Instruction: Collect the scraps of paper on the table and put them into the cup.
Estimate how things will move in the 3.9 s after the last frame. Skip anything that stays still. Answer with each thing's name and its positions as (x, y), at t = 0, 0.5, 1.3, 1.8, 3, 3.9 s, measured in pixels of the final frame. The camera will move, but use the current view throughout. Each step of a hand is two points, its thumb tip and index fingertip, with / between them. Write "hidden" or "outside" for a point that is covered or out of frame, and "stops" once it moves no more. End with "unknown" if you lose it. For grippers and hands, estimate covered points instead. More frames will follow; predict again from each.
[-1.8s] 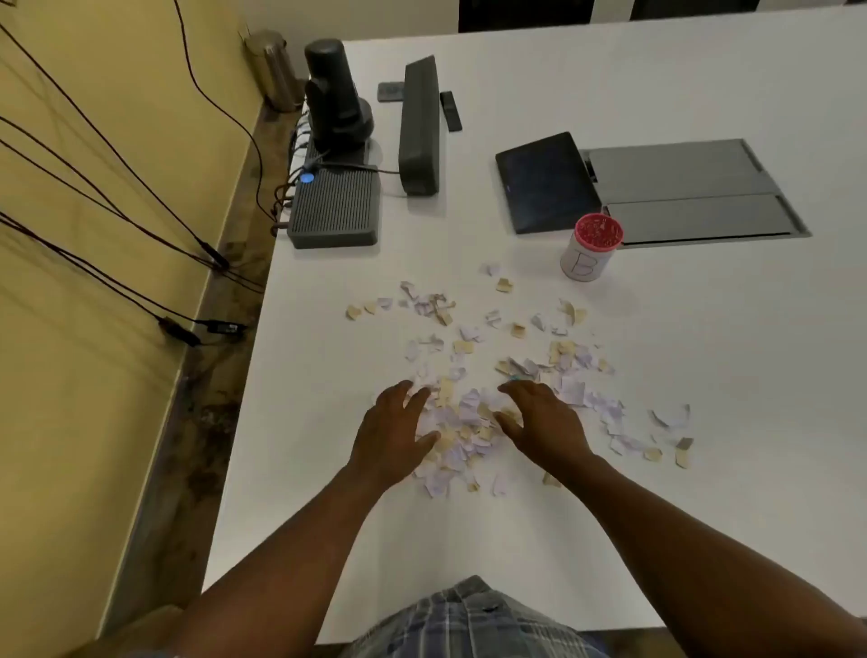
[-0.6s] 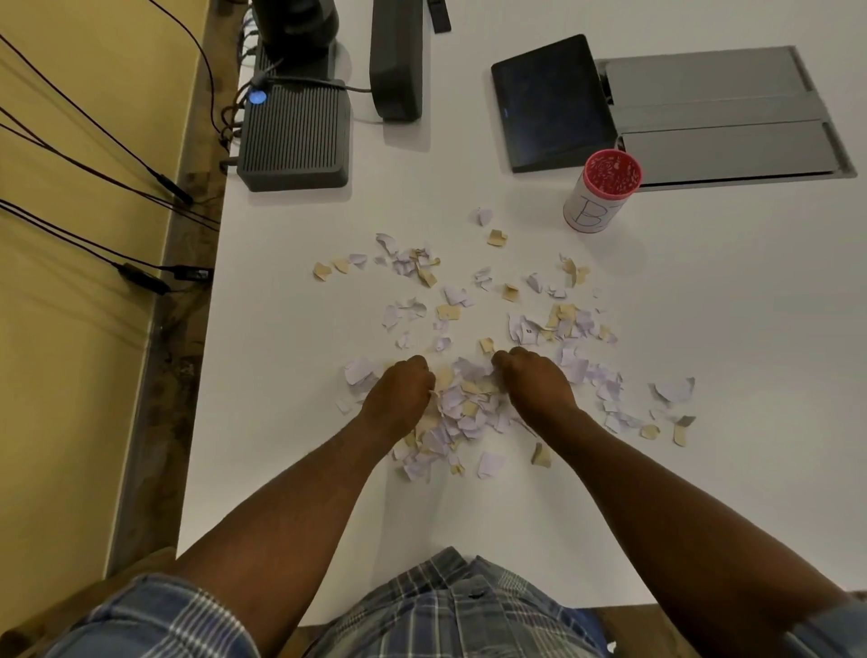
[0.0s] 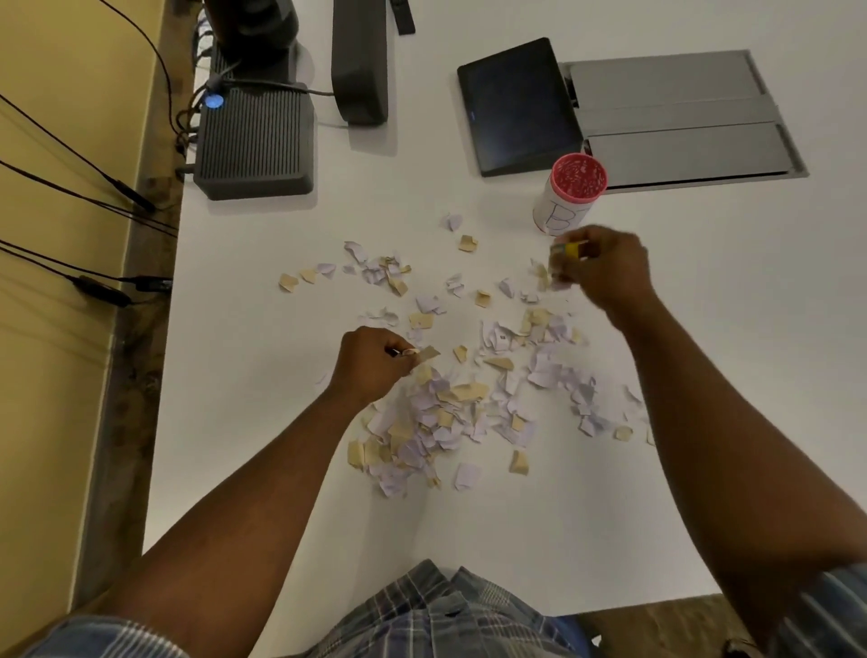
pile of white and yellow paper scraps: (433, 414) (433, 414) (433, 414) (433, 414) (466, 404) (461, 405)
bunch of paper scraps: (564, 258) (591, 156) hidden hidden hidden hidden
bunch of paper scraps: (415, 354) (410, 355) (524, 226) hidden hidden hidden
bunch of paper scraps: hidden hidden hidden hidden (490, 342) (588, 151)
bunch of paper scraps: hidden hidden hidden hidden (450, 395) (444, 338)
left hand: (413, 358)/(408, 355) (410, 355)/(404, 355) (521, 232)/(518, 233) (593, 170)/(586, 155) (447, 398)/(447, 387) (447, 347)/(440, 331)
right hand: (554, 260)/(558, 245) (584, 155)/(590, 143) (584, 256)/(575, 259) (547, 318)/(543, 311) (494, 362)/(487, 344) (587, 167)/(600, 158)

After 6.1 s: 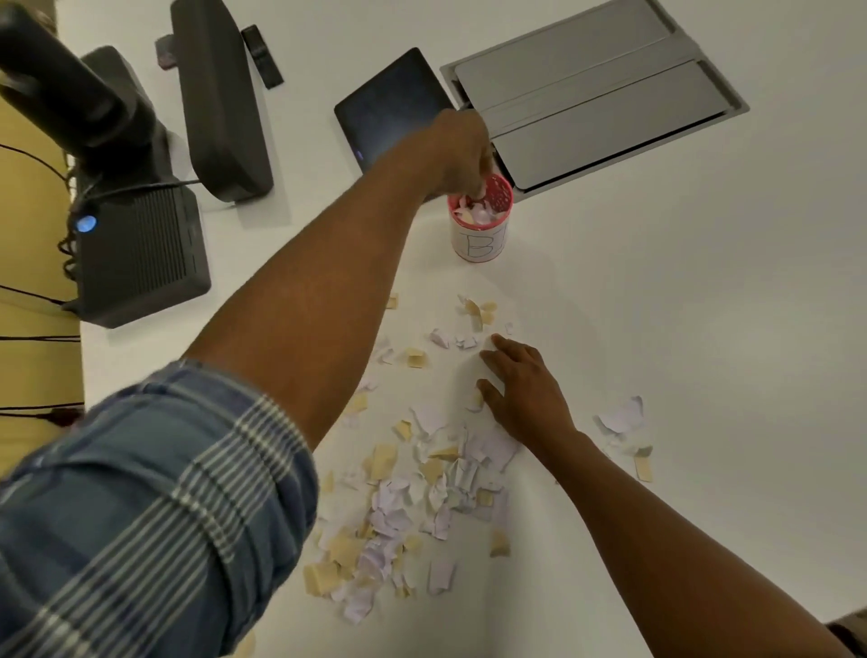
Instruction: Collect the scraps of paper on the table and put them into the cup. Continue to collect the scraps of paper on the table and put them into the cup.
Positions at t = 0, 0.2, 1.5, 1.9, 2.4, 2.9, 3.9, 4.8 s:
pile of white and yellow paper scraps: (413, 495) (413, 495) (409, 515) (416, 506) stops
bunch of paper scraps: hidden hidden (454, 477) (467, 414) (472, 173) (471, 204) (470, 211) hidden
bunch of paper scraps: hidden hidden (365, 522) (341, 466) (362, 424) (354, 430) (406, 300) (490, 199)
left hand: (482, 194)/(485, 173) (427, 236)/(425, 217) (368, 529)/(366, 524) (353, 464)/(342, 462) (377, 422)/(367, 420) (367, 426)/(358, 423) (423, 299)/(413, 298) (492, 199)/(481, 173)
right hand: (482, 380)/(486, 348) (481, 376)/(487, 343) (458, 479)/(446, 474) (470, 403)/(458, 394) (483, 152)/(477, 152) (470, 213)/(481, 176) (501, 289)/(492, 281) (476, 384)/(477, 358)

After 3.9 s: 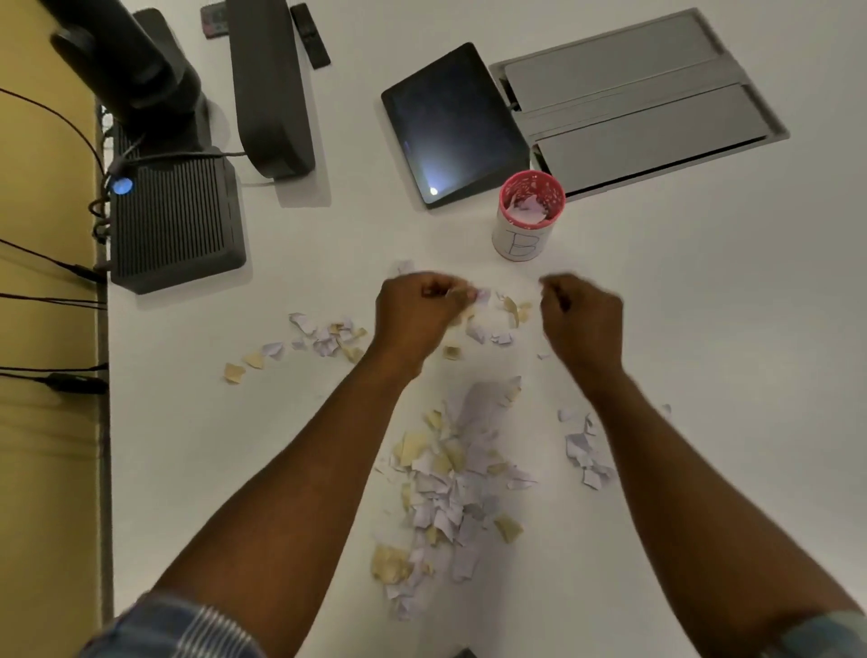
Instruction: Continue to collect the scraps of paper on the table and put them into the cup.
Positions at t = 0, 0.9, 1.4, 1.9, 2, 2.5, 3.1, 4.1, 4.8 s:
bunch of paper scraps: (463, 290) (543, 200) (530, 204) hidden hidden hidden hidden hidden hidden
bunch of paper scraps: hidden hidden (508, 317) (454, 349) (454, 361) (457, 420) (533, 198) hidden (539, 205)
bunch of paper scraps: hidden hidden hidden (370, 368) (389, 365) (409, 426) (398, 409) (394, 407) (498, 212)
left hand: (480, 291)/(471, 288) (546, 200)/(536, 173) (401, 299)/(398, 286) (387, 370)/(353, 332) (403, 378)/(379, 334) (395, 417)/(404, 411) (395, 412)/(403, 403) (391, 411)/(398, 400) (505, 217)/(512, 208)
right hand: (552, 289)/(542, 280) (512, 380)/(513, 356) (503, 352)/(532, 309) (451, 351)/(469, 309) (439, 370)/(444, 328) (466, 430)/(457, 417) (536, 197)/(529, 190) (526, 222)/(534, 191) (537, 334)/(533, 321)

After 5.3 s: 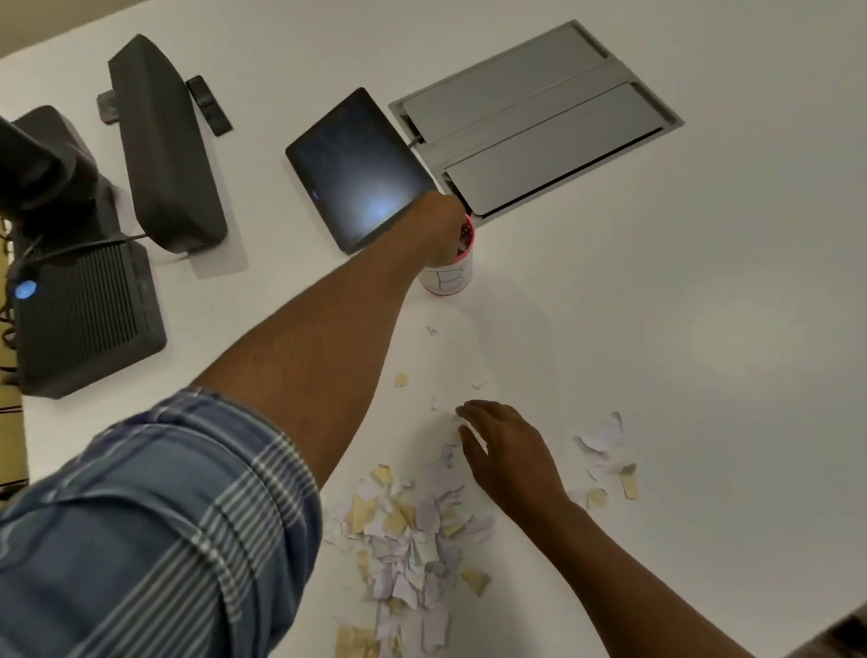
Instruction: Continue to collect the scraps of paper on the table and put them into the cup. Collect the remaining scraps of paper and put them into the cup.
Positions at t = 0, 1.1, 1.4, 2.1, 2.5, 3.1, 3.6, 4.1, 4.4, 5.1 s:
pile of white and yellow paper scraps: (406, 545) (391, 565) (392, 569) (389, 570) (401, 566) stops
bunch of paper scraps: hidden hidden hidden (408, 569) (428, 541) (430, 476) (434, 259) (430, 239) (429, 238) hidden
bunch of paper scraps: hidden hidden hidden (371, 613) (350, 565) (377, 510) (359, 506) (362, 487) (357, 456) (452, 230)
left hand: (458, 242)/(452, 222) (385, 653)/(340, 560) outside/(366, 577) (370, 619)/(372, 596) (349, 574)/(349, 553) (362, 532)/(368, 536) (360, 509)/(358, 503) (366, 485)/(365, 476) (368, 452)/(365, 445) (451, 219)/(441, 205)
right hand: (464, 431)/(459, 409) (416, 598)/(426, 510) (407, 621)/(401, 533) (420, 588)/(406, 568) (432, 548)/(423, 538) (431, 472)/(424, 470) (432, 256)/(437, 257) (429, 246)/(446, 220) (438, 248)/(448, 213) (473, 386)/(465, 378)

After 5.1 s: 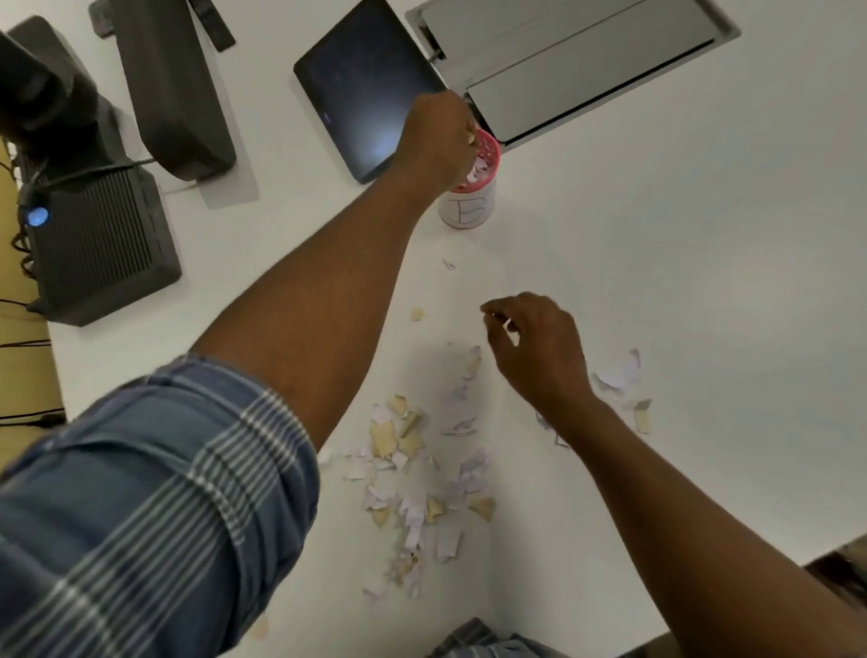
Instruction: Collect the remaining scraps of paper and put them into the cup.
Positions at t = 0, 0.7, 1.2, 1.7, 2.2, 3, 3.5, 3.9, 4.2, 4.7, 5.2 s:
pile of white and yellow paper scraps: (413, 482) (413, 482) (413, 482) (413, 482) (413, 482) (406, 490) (421, 489) (409, 464) stops
bunch of paper scraps: hidden hidden hidden hidden hidden (444, 474) (440, 476) (450, 453) (451, 364) (448, 151) hidden
bunch of paper scraps: hidden hidden hidden hidden hidden hidden (409, 524) (395, 520) (347, 448) (343, 369) (339, 368)
right hand: (492, 317)/(484, 309) (474, 338)/(467, 332) (484, 344)/(478, 337) (489, 355)/(484, 344) (556, 431)/(581, 384) (462, 490)/(448, 455) (447, 476)/(435, 473) (448, 456)/(445, 456) (462, 355)/(449, 348) (452, 129)/(456, 130) (459, 171)/(464, 142)

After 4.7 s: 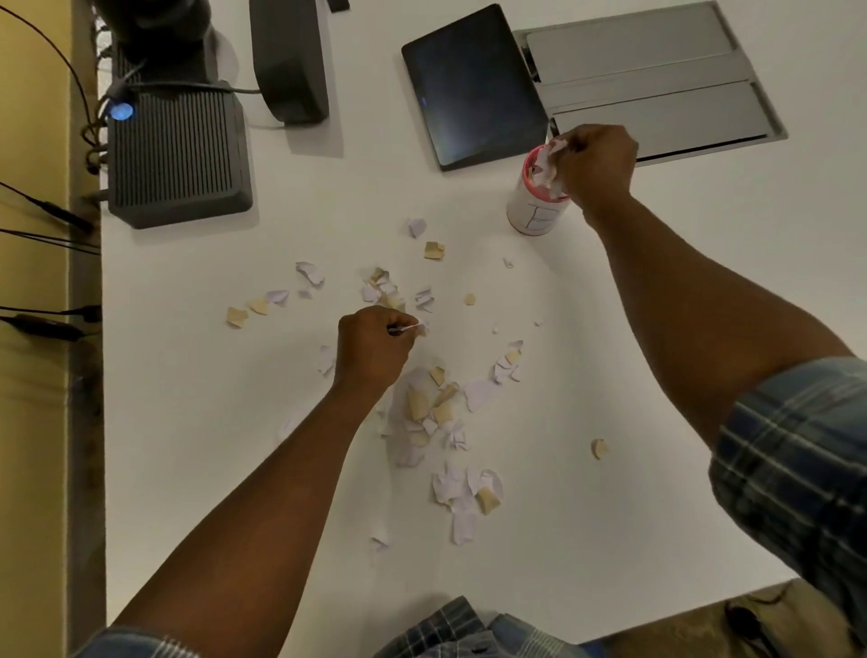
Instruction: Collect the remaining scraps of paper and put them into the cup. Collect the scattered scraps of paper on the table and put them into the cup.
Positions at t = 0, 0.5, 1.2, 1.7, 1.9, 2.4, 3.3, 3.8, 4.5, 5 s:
pile of white and yellow paper scraps: (440, 431) (440, 431) (440, 431) (440, 431) (440, 431) (440, 431) (440, 431) (440, 431) (440, 431) (419, 416)
bunch of paper scraps: (549, 161) hidden hidden (565, 171) hidden hidden hidden hidden hidden hidden
bunch of paper scraps: (406, 328) (404, 326) (419, 324) (537, 181) (568, 174) (567, 174) (556, 178) stops
left hand: (420, 324)/(412, 320) (414, 325)/(410, 315) (432, 324)/(427, 311) (554, 182)/(545, 174) (569, 159)/(562, 151) (548, 183)/(566, 156) (317, 502)/(308, 462) (339, 512)/(295, 492) (381, 575)/(348, 512) (385, 439)/(370, 405)
right hand: (556, 144)/(556, 146) (541, 182)/(550, 159) (545, 184)/(550, 157) (583, 240)/(573, 238) (546, 322)/(541, 311) (522, 359)/(518, 350) (525, 483)/(552, 440) (513, 473)/(550, 434) (451, 564)/(468, 469) (449, 415)/(469, 366)

